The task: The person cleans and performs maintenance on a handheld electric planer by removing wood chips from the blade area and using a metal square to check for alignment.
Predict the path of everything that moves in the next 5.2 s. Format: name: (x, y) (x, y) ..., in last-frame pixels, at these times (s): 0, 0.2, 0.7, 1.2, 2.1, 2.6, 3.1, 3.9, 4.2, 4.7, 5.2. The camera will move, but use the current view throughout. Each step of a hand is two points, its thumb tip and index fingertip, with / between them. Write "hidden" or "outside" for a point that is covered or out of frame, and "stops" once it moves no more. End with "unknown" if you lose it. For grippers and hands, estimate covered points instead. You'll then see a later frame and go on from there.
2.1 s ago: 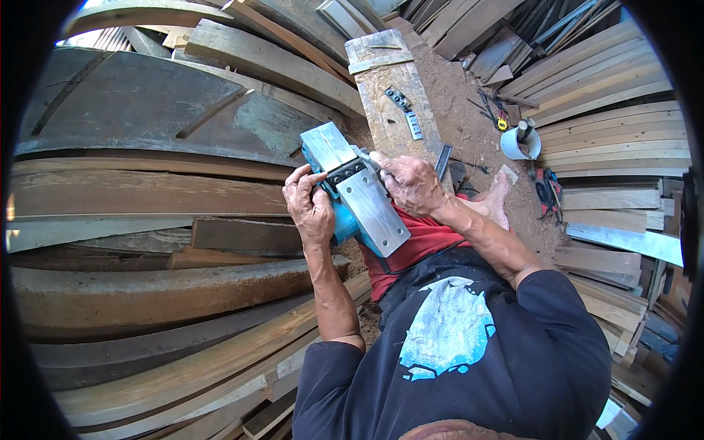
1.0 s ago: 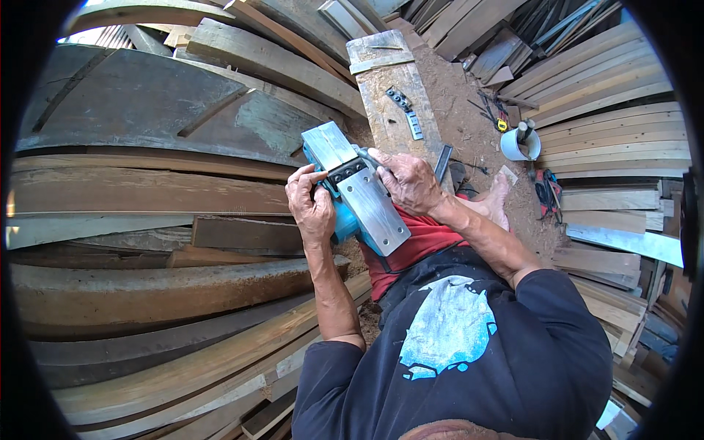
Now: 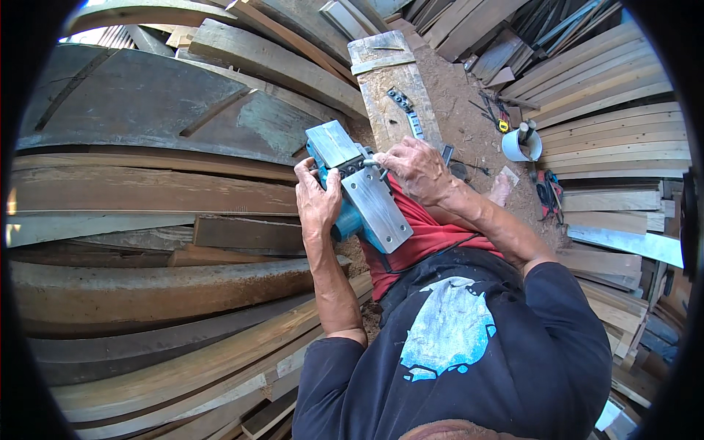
metal T-handle socket wrench: (373, 163) (371, 163) (372, 160) (401, 118) (399, 147) stops
metal try square with black handle: (447, 156) (447, 156) (447, 156) (447, 156) (447, 177) (466, 193) (462, 252) (436, 254) (437, 255) (442, 251) (410, 295)
left hand: (335, 171)/(310, 161) (336, 171)/(311, 161) (335, 172)/(309, 160) (340, 172)/(314, 159) (337, 173)/(311, 162) (316, 173)/(304, 157) (321, 185)/(326, 170) (322, 186)/(328, 172) (326, 186)/(334, 175) (329, 182)/(334, 169) (337, 178)/(339, 169)
right hand: (393, 169)/(378, 159) (387, 166)/(374, 161) (370, 165)/(373, 161) (405, 121)/(401, 122) (436, 154)/(444, 144) (444, 157)/(442, 152) (451, 194)/(448, 186) (436, 210)/(430, 205) (436, 210)/(431, 204) (438, 207)/(432, 201) (439, 184)/(434, 180)

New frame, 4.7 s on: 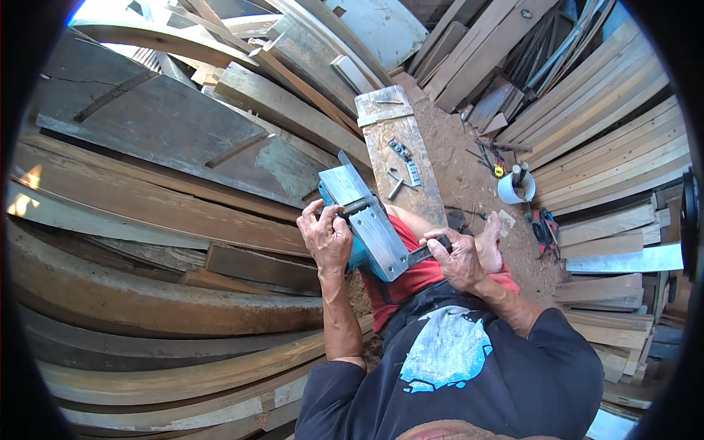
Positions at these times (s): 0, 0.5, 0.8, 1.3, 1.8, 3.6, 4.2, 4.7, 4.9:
metal try square with black handle: (421, 253) (397, 273) (390, 261) (381, 281) (389, 325) (388, 263) (386, 262) (438, 207) (436, 214)
left hand: (334, 221)/(339, 210) (342, 218)/(343, 210) (340, 212)/(336, 206) (349, 207)/(340, 202) (356, 207)/(330, 189) (328, 223)/(335, 210) (325, 225)/(334, 212) (332, 217)/(326, 201) (349, 217)/(322, 200)
right hand: (430, 242)/(426, 238) (430, 221)/(427, 218) (427, 213)/(423, 212) (427, 209)/(423, 207) (437, 219)/(433, 216) (416, 259)/(410, 254) (417, 254)/(410, 250) (438, 197)/(438, 190) (438, 208)/(446, 196)

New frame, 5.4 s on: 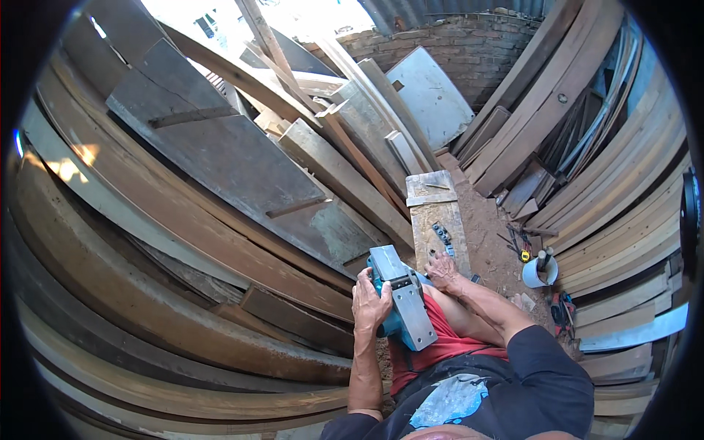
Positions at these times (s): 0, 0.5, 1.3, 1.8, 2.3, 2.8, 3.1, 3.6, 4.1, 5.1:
metal T-handle socket wrench: (433, 258) (448, 252) (416, 278) (400, 283) (396, 283) (417, 275) (411, 278) (406, 273) (401, 276) (407, 276)
left hand: (387, 284)/(367, 269) (386, 284)/(367, 268) (374, 281)/(362, 268) (375, 290)/(363, 272) (377, 290)/(369, 274) (367, 297)/(375, 279) (372, 298)/(379, 284) stops
right hand: (430, 275)/(428, 270) (444, 260)/(446, 258) (428, 274)/(425, 266) (409, 284)/(407, 284) (410, 289)/(403, 284) (425, 289)/(418, 271) (417, 298)/(409, 280) (412, 297)/(404, 275) (407, 299)/(399, 277) (414, 294)/(405, 278)

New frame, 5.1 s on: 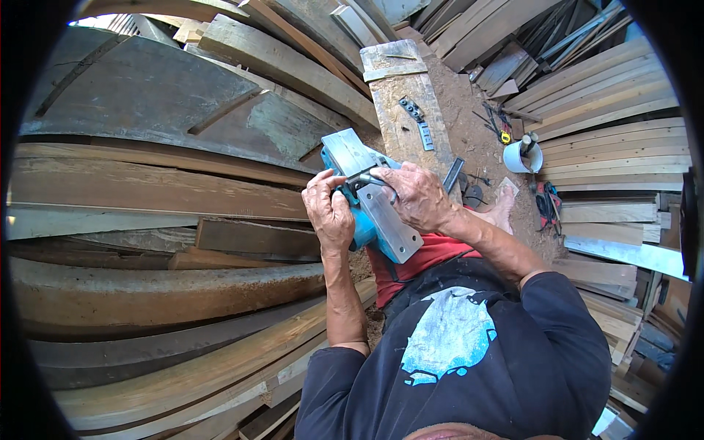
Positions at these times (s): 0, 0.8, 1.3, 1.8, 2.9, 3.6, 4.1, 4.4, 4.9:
metal T-handle socket wrench: (376, 179) (363, 184) (423, 157) stops
metal try square with black handle: (452, 176) (452, 176) (451, 179) (451, 181) (444, 247) (432, 258) (432, 257) (431, 257) (448, 233)
left hand: (337, 195)/(341, 179) (352, 184)/(328, 167) (340, 190)/(337, 171) (338, 192)/(342, 178) (340, 193)/(344, 179) (338, 193)/(345, 177) (338, 195)/(347, 182) (337, 195)/(350, 183) (329, 196)/(340, 177)
right hand: (388, 189)/(374, 169) (378, 190)/(369, 177) (427, 171)/(418, 167) (451, 168)/(456, 161) (454, 232)/(451, 223) (444, 243)/(439, 234) unknown

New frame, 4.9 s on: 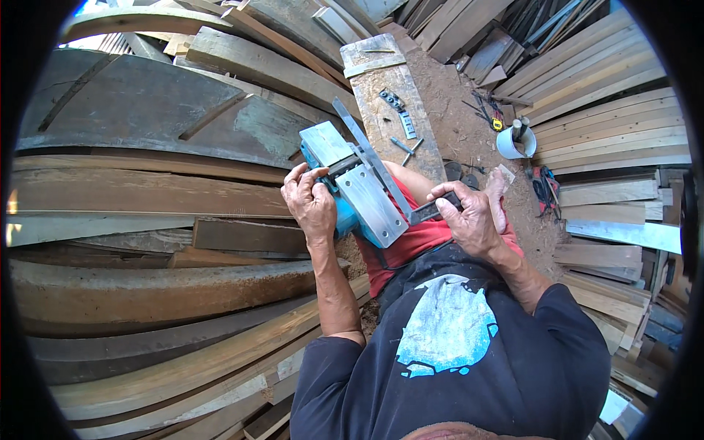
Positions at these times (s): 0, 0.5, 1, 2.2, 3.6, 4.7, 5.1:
metal T-handle socket wrench: (406, 148) (406, 148) (406, 148) (400, 147) (361, 160) (362, 159) (374, 159)
metal try square with black handle: (425, 212) (420, 216) (420, 216) hidden (407, 126) stops
left hand: (313, 188)/(323, 169) (315, 188)/(324, 171) (317, 187)/(326, 173) (335, 175)/(307, 157) (332, 178)/(306, 158) (318, 181)/(304, 163) (313, 194)/(319, 178)
right hand: (440, 203)/(435, 194) (435, 204)/(429, 196) (434, 204)/(428, 197) (411, 160)/(407, 155) (371, 155)/(377, 160) (370, 157)/(368, 163) (386, 165)/(368, 150)

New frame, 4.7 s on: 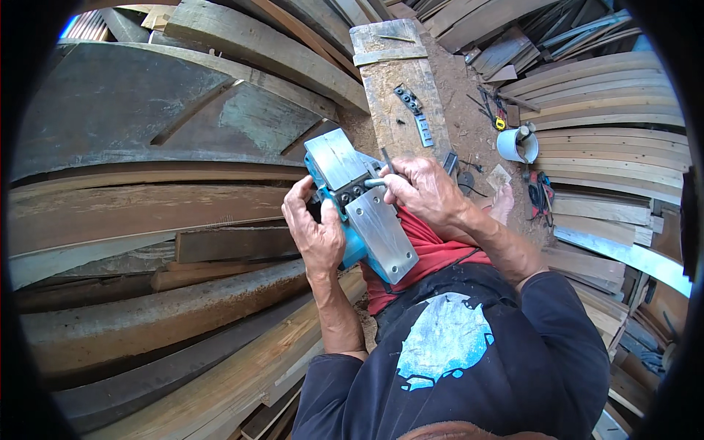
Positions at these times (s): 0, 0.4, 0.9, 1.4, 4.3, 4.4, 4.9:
metal T-handle socket wrench: (380, 180) (394, 181) (386, 187) (374, 177) (393, 183) (388, 185) (372, 185)
left hand: (324, 201)/(307, 177) (318, 215)/(326, 197) (318, 217)/(324, 198) (317, 215)/(325, 197) (328, 200)/(314, 180) (334, 193)/(306, 174) (335, 193)/(307, 173)
right hand: (390, 179)/(384, 182) (406, 189)/(386, 168) (392, 201)/(379, 172) (393, 196)/(379, 173) (409, 190)/(395, 167) (407, 194)/(391, 176) (384, 196)/(379, 187)

